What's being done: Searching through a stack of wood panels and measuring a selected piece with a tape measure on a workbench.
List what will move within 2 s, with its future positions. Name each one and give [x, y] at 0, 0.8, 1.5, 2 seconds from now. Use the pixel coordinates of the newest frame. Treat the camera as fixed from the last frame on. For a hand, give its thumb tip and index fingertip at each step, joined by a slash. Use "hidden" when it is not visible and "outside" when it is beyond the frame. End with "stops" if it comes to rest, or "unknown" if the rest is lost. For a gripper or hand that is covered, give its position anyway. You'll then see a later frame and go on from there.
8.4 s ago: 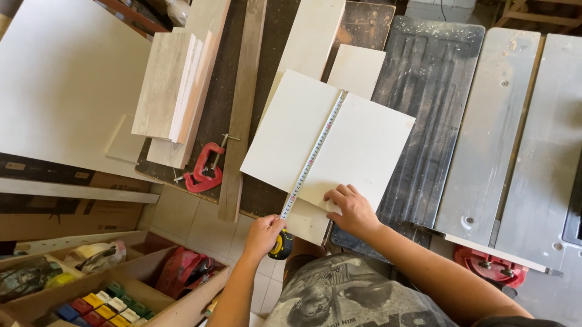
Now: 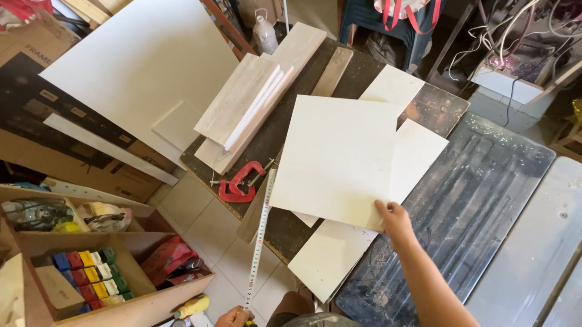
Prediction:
yellow and black tape measure: [248, 322] [241, 324] outside [374, 284]
left hand: [248, 312]/[255, 321] [239, 308]/[248, 312] [298, 308]/[289, 318] [323, 261]/[329, 270]
right hand: [377, 205]/[378, 213] [361, 204]/[362, 199] [338, 266]/[316, 281] [394, 256]/[372, 263]

